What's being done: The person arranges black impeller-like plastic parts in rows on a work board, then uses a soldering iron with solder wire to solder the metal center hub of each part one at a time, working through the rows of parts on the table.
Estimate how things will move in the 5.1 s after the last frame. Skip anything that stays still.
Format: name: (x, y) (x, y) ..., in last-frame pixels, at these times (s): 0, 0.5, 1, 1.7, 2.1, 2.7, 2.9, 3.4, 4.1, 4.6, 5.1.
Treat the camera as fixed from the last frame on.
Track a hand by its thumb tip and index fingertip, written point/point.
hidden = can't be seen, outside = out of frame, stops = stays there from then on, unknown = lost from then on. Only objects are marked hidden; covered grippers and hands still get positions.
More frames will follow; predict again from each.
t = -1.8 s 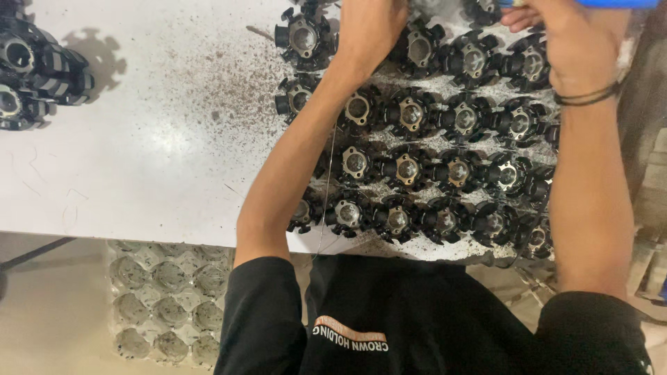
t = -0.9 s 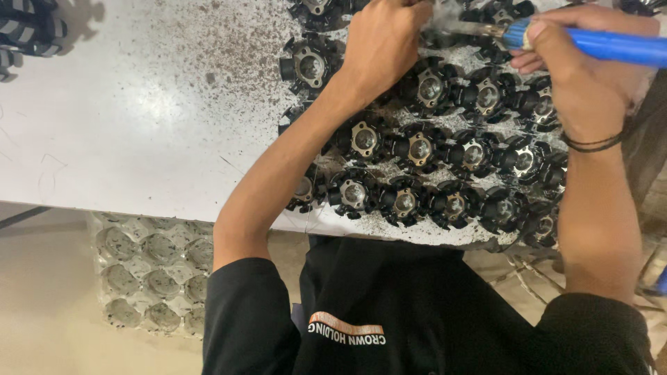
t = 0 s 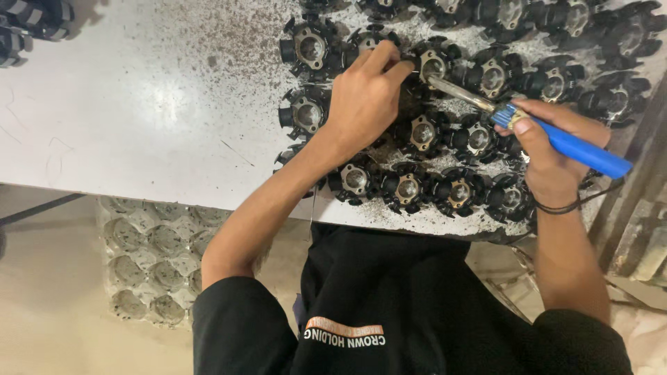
blue-handled soldering iron: (524, 123) (517, 112) (523, 102) (502, 193) (500, 198) (503, 198) (501, 199) (499, 236) (476, 261) (496, 256) (505, 202)
thin length of solder wire: (314, 203) (316, 205) (315, 203) hidden hidden hidden hidden (314, 211) hidden hidden (321, 186)
left hand: (392, 82)/(406, 70) (399, 90)/(416, 74) (413, 75)/(421, 65) (383, 149)/(399, 137) (392, 150)/(405, 136) (397, 148)/(409, 137) (399, 155)/(418, 136) (386, 199)/(395, 187) (378, 209)/(390, 195) (371, 218)/(391, 198) (390, 153)/(403, 137)
right hand: (521, 120)/(519, 107) (513, 98)/(513, 95) (515, 89)/(512, 89) (498, 191)/(506, 176) (493, 194)/(505, 180) (496, 193)/(509, 180) (489, 188)/(503, 174) (500, 235)/(505, 213) (469, 262)/(482, 248) (493, 257)/(497, 236) (505, 203)/(514, 186)

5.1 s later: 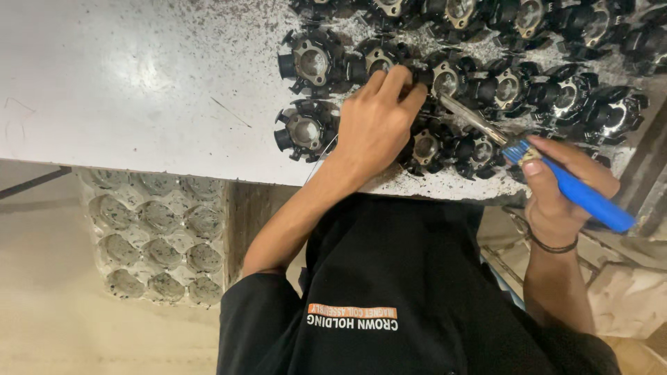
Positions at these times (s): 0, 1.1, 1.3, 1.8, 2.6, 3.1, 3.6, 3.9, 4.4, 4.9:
blue-handled soldering iron: (532, 159) (460, 207) (454, 213) (500, 160) (480, 142) (528, 119) (499, 56) (495, 56) (502, 31) outside
thin length of solder wire: (326, 149) hidden hidden hidden (279, 158) hidden hidden hidden hidden (282, 155)
left hand: (403, 108)/(419, 89) (334, 177)/(346, 157) (346, 177)/(352, 160) (297, 186)/(289, 182) (360, 102)/(360, 82) (346, 98)/(350, 78) (355, 20)/(365, 9) (354, 22)/(364, 9) (365, 16)/(374, 2) outside
right hand: (532, 160)/(542, 142) (454, 213)/(460, 188) (449, 216)/(456, 190) (502, 162)/(518, 141) (475, 141)/(486, 119) (533, 111)/(540, 96) (511, 65)/(515, 38) (500, 61)/(510, 38) (522, 32)/(521, 19) outside

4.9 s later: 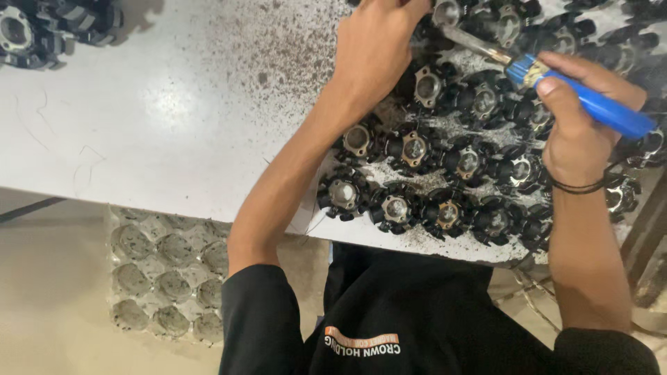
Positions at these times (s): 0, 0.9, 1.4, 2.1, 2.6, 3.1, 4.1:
blue-handled soldering iron: (537, 74) (579, 39) outside outside (567, 24) (540, 58) (544, 37)
thin length of solder wire: (316, 211) (324, 176) (330, 161) (336, 145) (311, 188) (310, 197) (312, 201)
left hand: (403, 31)/(424, 4) (422, 17)/(433, 0) unknown
right hand: (547, 84)/(571, 66) (604, 35)/(590, 22) outside outside (565, 31)/(577, 3) (540, 63)/(543, 42) (551, 33)/(549, 25)

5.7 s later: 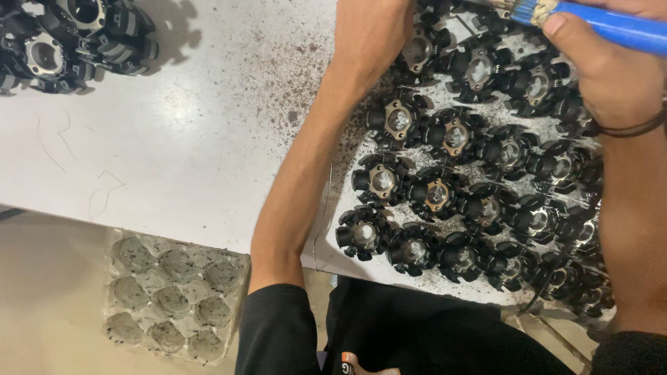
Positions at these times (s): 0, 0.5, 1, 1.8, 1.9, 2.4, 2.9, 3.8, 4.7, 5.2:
blue-handled soldering iron: (547, 11) outside outside (517, 86) (517, 84) (520, 65) (506, 148) (504, 139) (495, 169) (500, 164)
thin length of solder wire: hidden hidden hidden (316, 228) (316, 232) (319, 232) (308, 265) (308, 286) hidden hidden
right hand: (559, 28)/(555, 15) (549, 15)/(542, 3) outside (522, 87)/(525, 72) (524, 82)/(526, 68) (534, 67)/(529, 66) (520, 144)/(521, 128) (521, 142)/(516, 135) (497, 179)/(507, 155) (509, 173)/(521, 157)

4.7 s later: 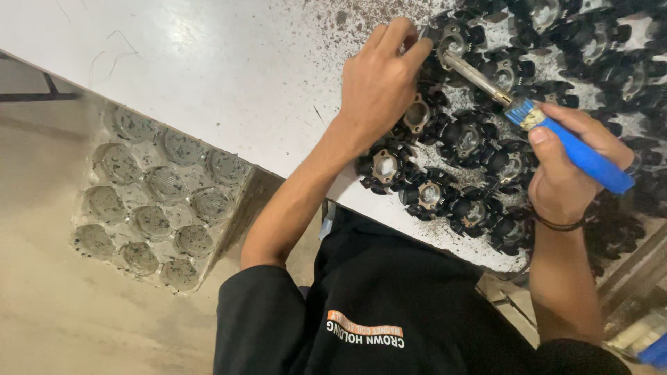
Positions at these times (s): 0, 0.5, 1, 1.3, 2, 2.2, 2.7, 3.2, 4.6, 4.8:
blue-handled soldering iron: (536, 121) (542, 114) (505, 187) (508, 183) (476, 229) (473, 242) (454, 249) (474, 232) (666, 324) (666, 324)
left hand: (406, 63)/(426, 44) (406, 71)/(424, 48) (376, 135)/(395, 118) (385, 135)/(400, 120) (348, 181)/(364, 165) (343, 187)/(361, 172) (352, 192)/(367, 177) (339, 191)/(349, 182) (456, 254)/(459, 253) (461, 258)/(465, 256)
right hand: (536, 130)/(552, 108) (551, 125)/(566, 111) (506, 193)/(517, 175) (505, 181)/(515, 172) (478, 237)/(486, 215) (468, 250)/(477, 228) (443, 258)/(457, 241) (475, 250)/(483, 230) outside outside/(663, 361)

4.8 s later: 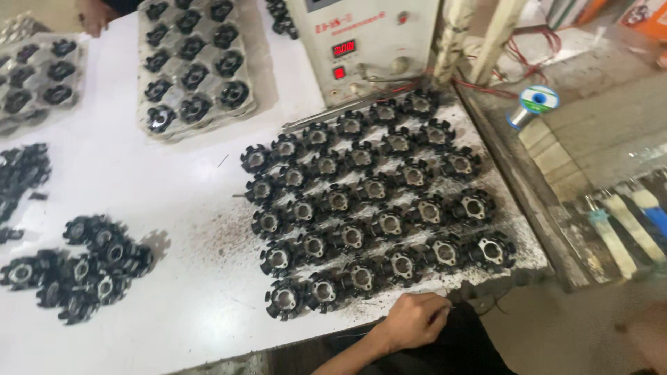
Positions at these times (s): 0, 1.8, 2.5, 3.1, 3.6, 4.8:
cream-handled soldering iron: (625, 217) (625, 217) (625, 220) (475, 273) (386, 270) (363, 302)
left hand: (445, 313)/(447, 309) (452, 318)/(455, 313) (443, 318)/(447, 315) (484, 300)/(491, 296) (368, 304)/(371, 291) (294, 336)/(290, 314)
right hand: (575, 275)/(564, 252) (574, 230)/(583, 214) (626, 238)/(644, 234) (492, 295)/(500, 276) (419, 259)/(395, 256) (383, 307)/(370, 296)

